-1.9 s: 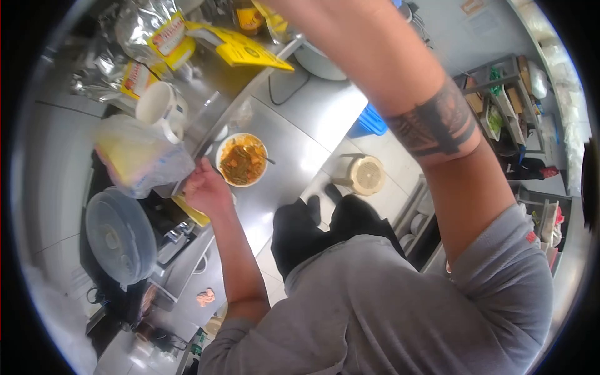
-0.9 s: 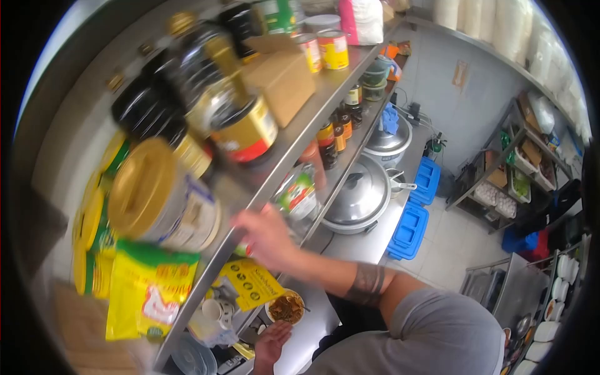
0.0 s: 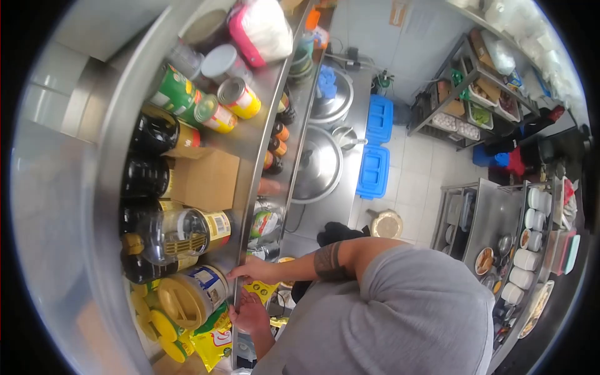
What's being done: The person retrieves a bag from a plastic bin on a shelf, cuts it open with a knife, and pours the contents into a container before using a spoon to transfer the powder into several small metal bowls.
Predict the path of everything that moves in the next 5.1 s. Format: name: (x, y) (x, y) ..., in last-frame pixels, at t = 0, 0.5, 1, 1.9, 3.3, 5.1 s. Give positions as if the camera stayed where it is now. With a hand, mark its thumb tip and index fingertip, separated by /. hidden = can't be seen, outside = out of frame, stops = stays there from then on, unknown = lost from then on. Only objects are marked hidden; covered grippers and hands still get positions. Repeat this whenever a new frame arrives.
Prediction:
left hand: (228, 303)/(234, 289) (227, 303)/(236, 296) (214, 288)/(226, 279) (198, 284)/(205, 269) unknown
right hand: (231, 276)/(228, 270) (233, 271)/(233, 271) (293, 222)/(299, 215) unknown

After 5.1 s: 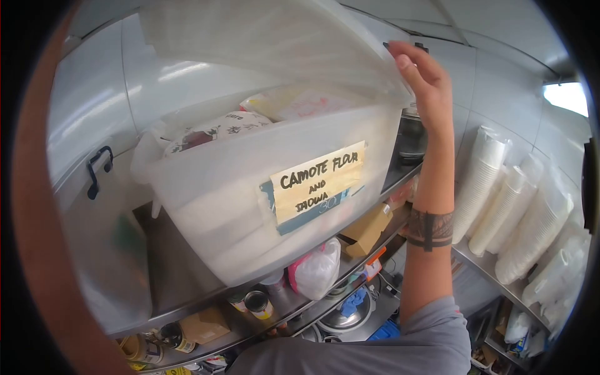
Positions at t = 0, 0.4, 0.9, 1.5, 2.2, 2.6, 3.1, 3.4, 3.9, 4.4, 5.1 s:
translucent plastic bin lid: (281, 45) (276, 67) (283, 73) (217, 24) (186, 43) (185, 61) (261, 93) (265, 100) (214, 118) (193, 125) (203, 131)
white and red bag of powder: hidden hidden (191, 80) (191, 80) (201, 76) (346, 43) (479, 125) (464, 170) (345, 152) (328, 164) (335, 189)
left hand: (220, 6)/outside (154, 66)/(156, 40) (137, 81)/(147, 54) (164, 15)/(162, 2) outside (150, 1)/(143, 3) (190, 153)/(180, 103) (193, 195)/(179, 136) (144, 230)/(165, 142) (138, 187)/(179, 164) (136, 199)/(133, 184)
right hand: (402, 59)/(396, 50) (422, 77)/(394, 76) (409, 76)/(394, 79) (271, 76)/(256, 76) (272, 62)/(266, 53) (395, 7)/(404, 3) (499, 105)/(514, 98) (511, 132)/(494, 100) (407, 94)/(398, 79) (388, 102)/(384, 85) (379, 157)/(378, 137)

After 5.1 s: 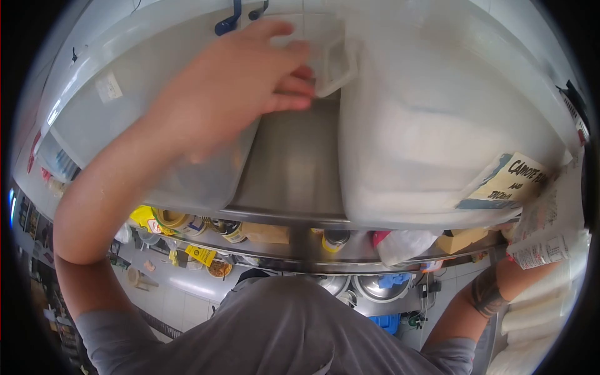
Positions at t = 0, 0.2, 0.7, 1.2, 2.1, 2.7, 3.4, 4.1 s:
white and red bag of powder: (553, 220) (549, 219) (552, 216) (548, 215) hidden hidden (493, 286) (305, 342)
left hand: (305, 59)/(296, 43) (270, 31)/(292, 36) (238, 28)/(269, 13) (328, 5)/outside (165, 252)/(174, 251) (94, 182)/(98, 177) (93, 185)/(97, 181) (98, 180)/(106, 173)
right hand: (563, 205)/(565, 182) (559, 209)/(563, 188) (559, 209)/(563, 187) (547, 216)/(553, 198) (532, 174)/(543, 165) (551, 160)/(567, 162) (543, 263)/(554, 263) (306, 339)/(312, 339)

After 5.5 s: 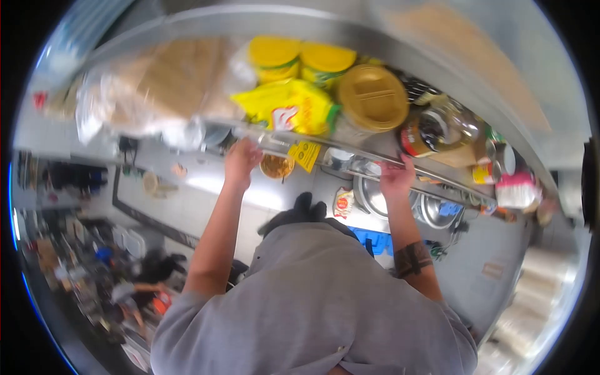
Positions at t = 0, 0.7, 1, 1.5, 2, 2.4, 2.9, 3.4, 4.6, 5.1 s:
left hand: (247, 138)/(252, 138) (254, 124)/(264, 117) (255, 125)/(262, 120) (258, 120)/(270, 115) (252, 123)/(264, 116) (256, 127)/(268, 118) (254, 126)/(264, 117) (256, 133)/(265, 123) (271, 134)/(284, 127) unknown
right hand: (402, 153)/(400, 148) (414, 148)/(407, 144) (414, 144)/(408, 138) (413, 148)/(406, 140) (404, 159)/(400, 149) (404, 160)/(401, 152) (402, 163)/(397, 152) (404, 160)/(402, 147) (351, 202)/(354, 195) unknown

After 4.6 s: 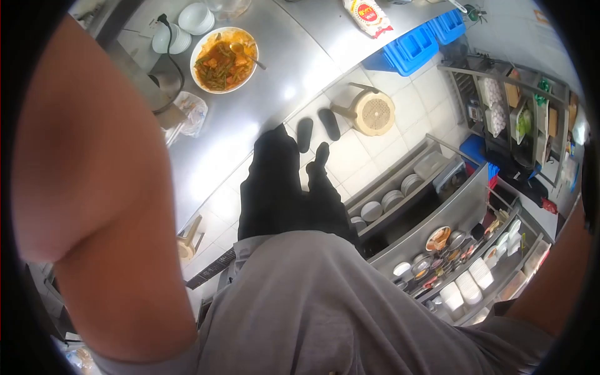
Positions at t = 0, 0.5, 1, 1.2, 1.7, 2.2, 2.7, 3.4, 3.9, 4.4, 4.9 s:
white and red bag of powder: (368, 15) (368, 15) (368, 15) (368, 15) (368, 15) (347, 20) (309, 79) (278, 226) (244, 271) (240, 293) (225, 305)

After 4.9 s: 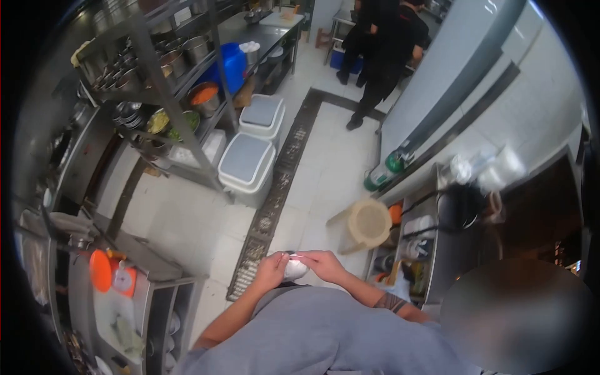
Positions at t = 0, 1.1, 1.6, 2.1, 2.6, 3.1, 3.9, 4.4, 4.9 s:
white and red bag of powder: (293, 267) (316, 73) (330, 47) (320, 23) (325, 11) (318, 8) outside outside (248, 7)
left hand: (287, 252)/(287, 255) (311, 63)/(311, 67) (324, 41)/(323, 44) (320, 21)/(316, 23) (322, 7)/(322, 8) (317, 6)/(316, 7) outside outside (254, 5)/(254, 7)
right hand: (302, 259)/(298, 251) (318, 70)/(317, 72) (332, 45)/(332, 46) (324, 23)/(325, 23) (328, 10)/(329, 11) (340, 24)/(340, 26) (302, 0)/(302, 0) outside (249, 5)/(247, 6)

